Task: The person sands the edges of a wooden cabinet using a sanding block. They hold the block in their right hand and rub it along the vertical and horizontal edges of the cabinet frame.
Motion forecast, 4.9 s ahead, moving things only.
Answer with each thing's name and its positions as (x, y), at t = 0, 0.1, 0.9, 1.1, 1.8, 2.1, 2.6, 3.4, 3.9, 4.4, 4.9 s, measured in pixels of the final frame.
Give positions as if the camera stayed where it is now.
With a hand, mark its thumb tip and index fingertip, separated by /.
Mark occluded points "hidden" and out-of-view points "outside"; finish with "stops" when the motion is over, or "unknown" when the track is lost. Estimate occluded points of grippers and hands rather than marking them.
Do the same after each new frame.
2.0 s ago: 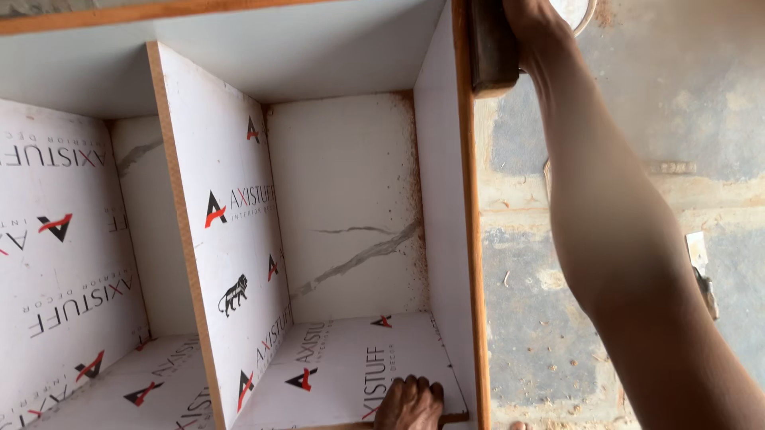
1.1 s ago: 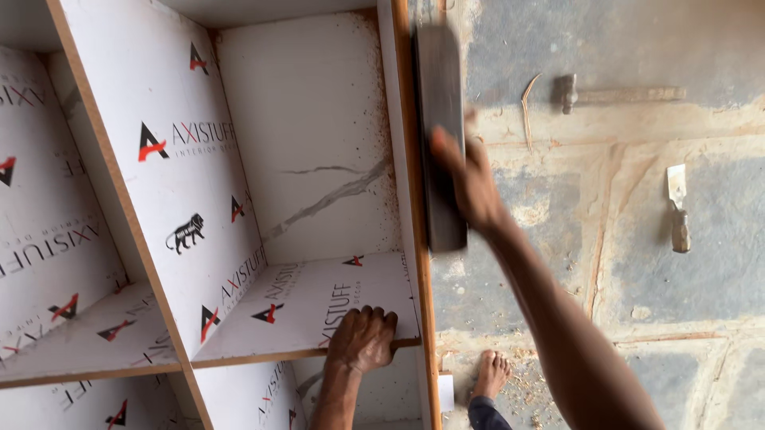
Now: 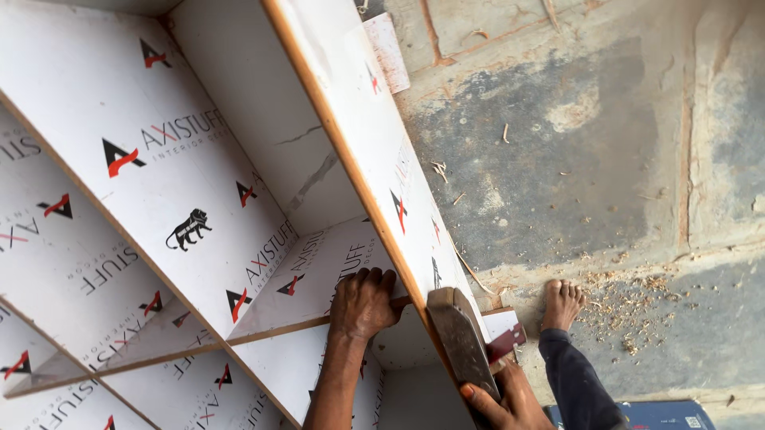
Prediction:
dark wooden hand plane with red blade: (466, 364) (461, 352) (366, 129) (437, 300) (453, 322) (354, 119) (463, 352) outside (400, 260) outside outside
left hand: (410, 297)/(383, 292) (407, 296)/(382, 289) (411, 280)/(380, 281) (403, 283)/(385, 280) (401, 280)/(380, 278) (411, 282)/(378, 282) (414, 284)/(382, 281) (394, 301)/(365, 302) (381, 290)/(354, 293) (343, 274)/(334, 279) outside
right hand: (464, 384)/(472, 358) (456, 362)/(464, 339) (379, 170)/(384, 159) (437, 323)/(447, 313) (448, 343)/(461, 324) (372, 155)/(374, 149) (465, 367)/(478, 334) outside/(490, 420) (416, 302)/(412, 284) outside outside

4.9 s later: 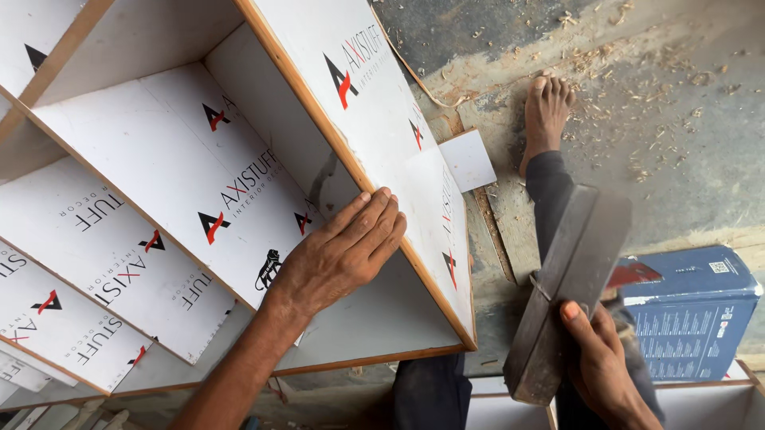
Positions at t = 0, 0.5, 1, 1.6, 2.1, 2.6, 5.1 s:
dark wooden hand plane with red blade: (569, 293) (579, 417) (604, 411) (509, 359) (419, 256) (481, 389) (383, 184)
left hand: (381, 234)/(396, 216) outside/(536, 395) outside/(596, 401) (519, 399)/(412, 347) (429, 241)/(325, 226) (480, 361)/(392, 316) (385, 168)/(355, 139)
right hand: (574, 317)/(561, 304) outside/(578, 422) outside/(616, 392) (512, 393)/(524, 367) (434, 303)/(456, 280) (478, 411)/(486, 377) (391, 222)/(399, 181)

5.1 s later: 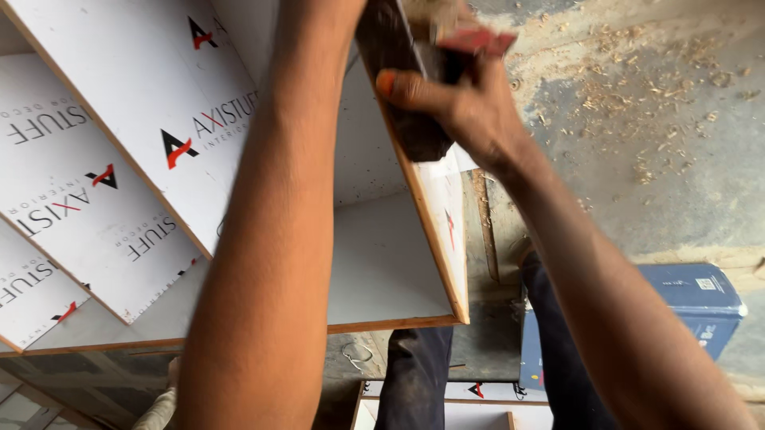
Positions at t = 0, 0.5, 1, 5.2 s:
dark wooden hand plane with red blade: (404, 54) (483, 279) (463, 182) (374, 98)
left hand: (413, 19)/outside (484, 238)/(484, 185) (424, 103)/(406, 68) unknown
right hand: (405, 115)/(416, 79) (477, 341)/(475, 286) (454, 250)/(465, 181) (398, 195)/(414, 156)

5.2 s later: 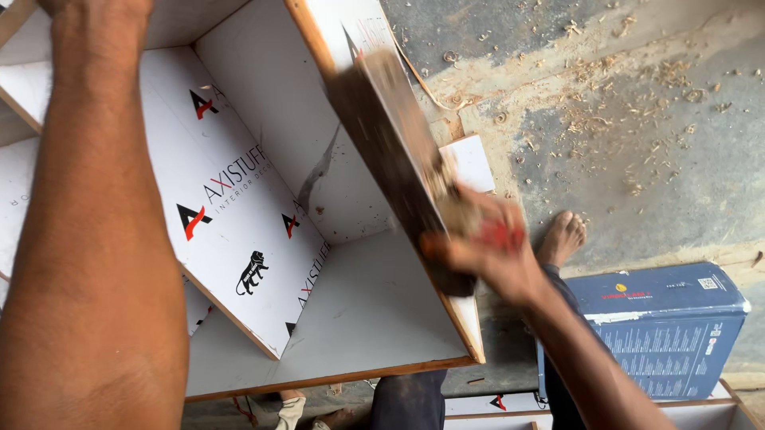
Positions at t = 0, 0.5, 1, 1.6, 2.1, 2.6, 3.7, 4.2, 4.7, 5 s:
dark wooden hand plane with red blade: (404, 173) (380, 91) (500, 358) outside outside (423, 228) (455, 271) (324, 11) outside outside
right hand: (436, 263)/(442, 219) (426, 189)/(426, 157) (501, 348)/(504, 314) (347, 84)/(374, 67) outside (410, 270)/(433, 226) (444, 306)/(451, 254) (378, 104)/(382, 91) outside outside

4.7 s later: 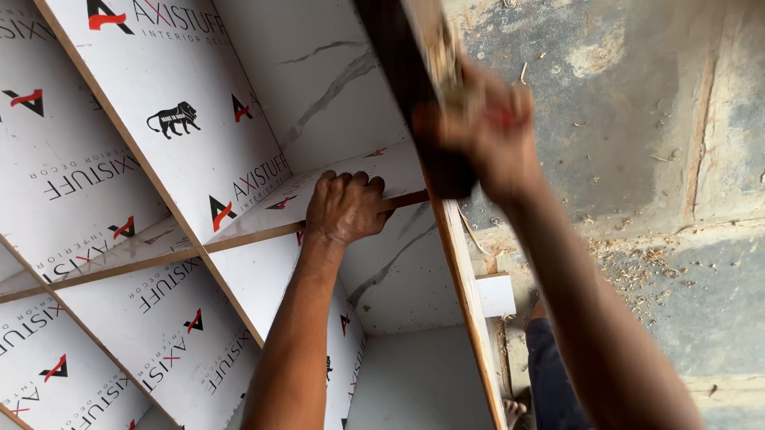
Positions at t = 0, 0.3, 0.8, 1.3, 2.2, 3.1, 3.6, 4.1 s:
dark wooden hand plane with red blade: (424, 78) (447, 161) outside (563, 229) (475, 175) (485, 151) (437, 23) outside
left hand: (386, 197)/(365, 201) (380, 200)/(365, 201) (381, 203)/(375, 193) (393, 201)/(362, 197) (446, 72)/(433, 26) (518, 133)/(488, 115) (484, 65)/(456, 62) (432, 11)/outside
right hand: (468, 140)/(454, 118) (471, 210)/(481, 199) outside (578, 249)/(548, 247) (496, 213)/(475, 201) (518, 219)/(508, 199) (470, 80)/(454, 69) (614, 39)/(589, 40)

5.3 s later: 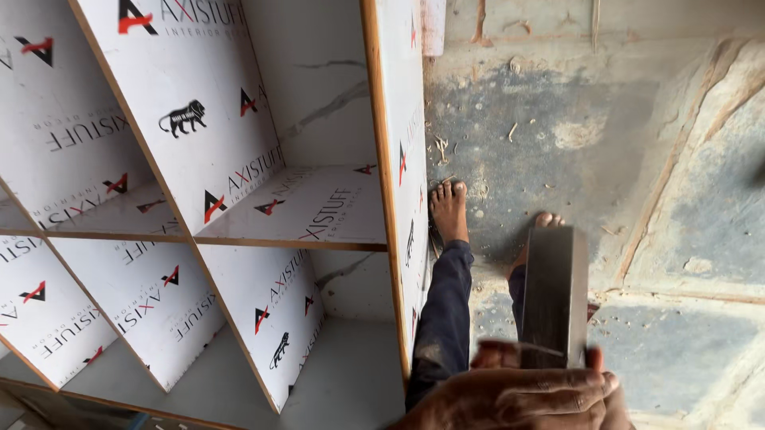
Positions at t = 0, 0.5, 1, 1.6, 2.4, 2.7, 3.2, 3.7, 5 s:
dark wooden hand plane with red blade: (553, 328) (437, 221) (457, 103) (460, 133) (582, 384) (564, 402) (533, 398) (513, 366) (452, 70)
left hand: (537, 324)/(526, 290) (321, 203)/(319, 209) (330, 193)/(338, 211) (330, 190)/(338, 204) (396, 310)/(422, 297) outside (545, 428)/(526, 372) (521, 354)/(521, 327) (362, 236)/(367, 248)
right hand: (533, 309)/(508, 292) (426, 246)/(450, 224) (465, 113)/(455, 135) (447, 134)/(491, 111) (607, 355)/(551, 359) (590, 378)/(544, 385) (578, 413)/(551, 384) (554, 404)/(537, 359) (435, 110)/(451, 66)

